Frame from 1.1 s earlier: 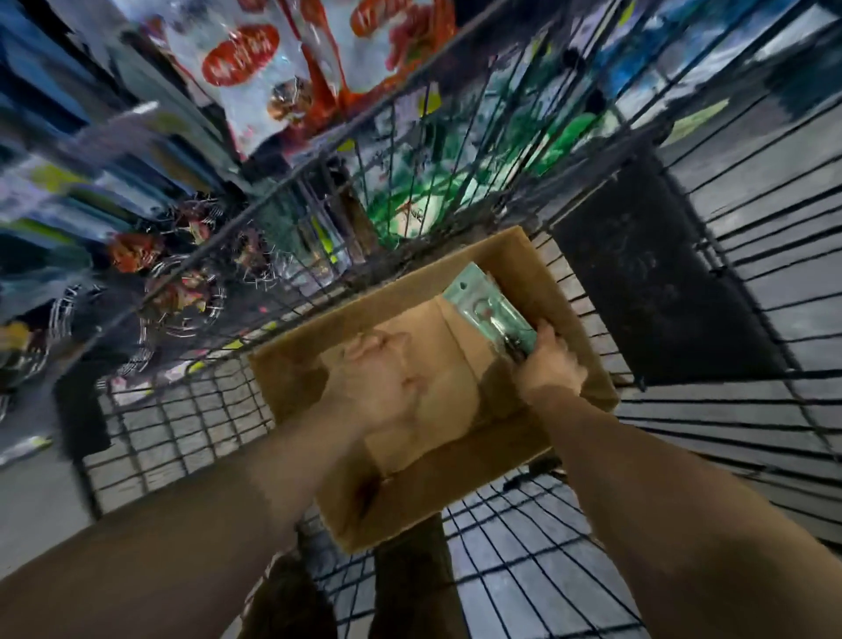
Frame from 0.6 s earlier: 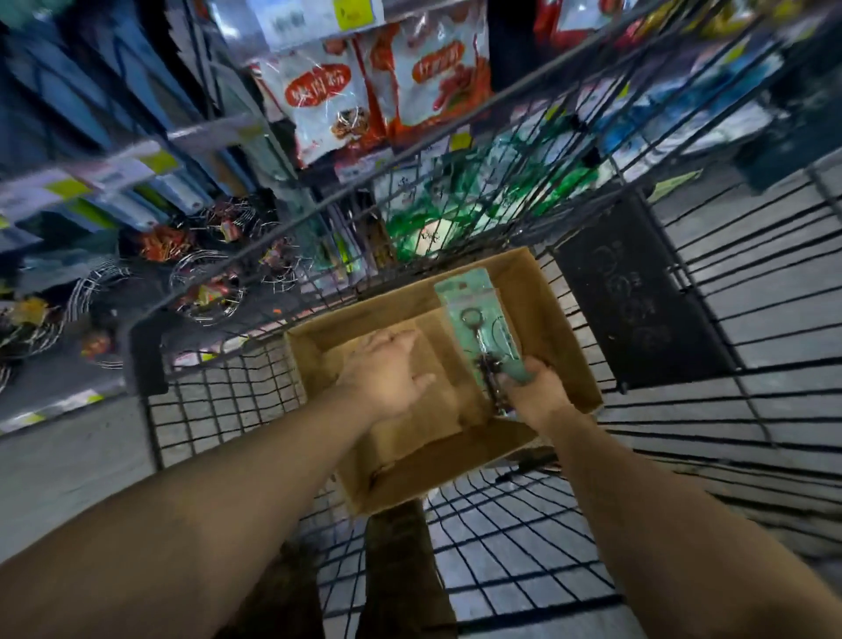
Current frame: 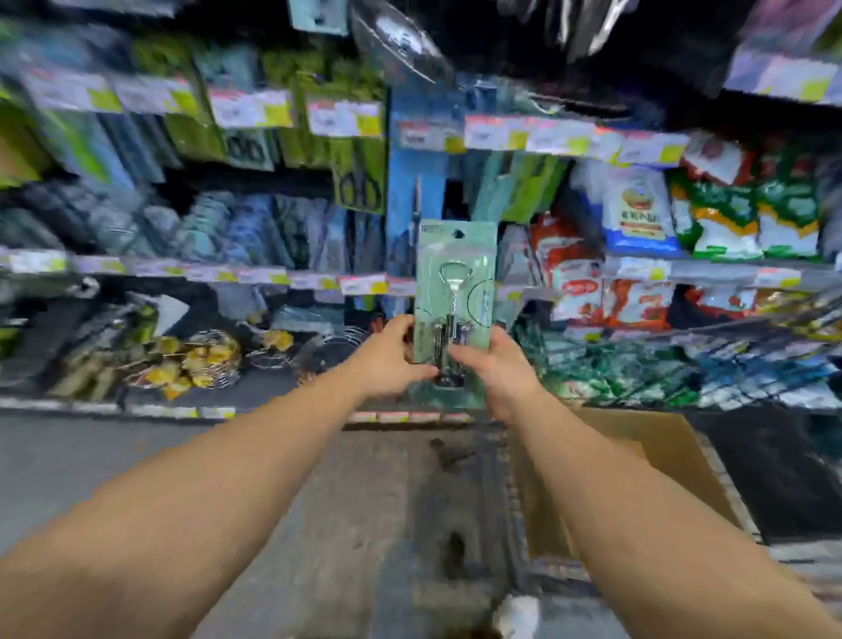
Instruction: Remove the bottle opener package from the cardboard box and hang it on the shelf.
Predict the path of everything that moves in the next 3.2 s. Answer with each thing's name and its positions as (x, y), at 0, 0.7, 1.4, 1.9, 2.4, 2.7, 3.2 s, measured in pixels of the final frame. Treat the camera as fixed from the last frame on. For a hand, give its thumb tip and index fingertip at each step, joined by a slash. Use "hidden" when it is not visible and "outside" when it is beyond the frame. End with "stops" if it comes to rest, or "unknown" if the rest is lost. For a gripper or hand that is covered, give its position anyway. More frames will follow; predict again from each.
green carded bottle opener package: (454, 310) outside outside outside outside outside outside
left hand: (431, 375)/(417, 332) outside outside outside outside outside outside
right hand: (438, 348)/(451, 336) outside outside outside outside outside outside

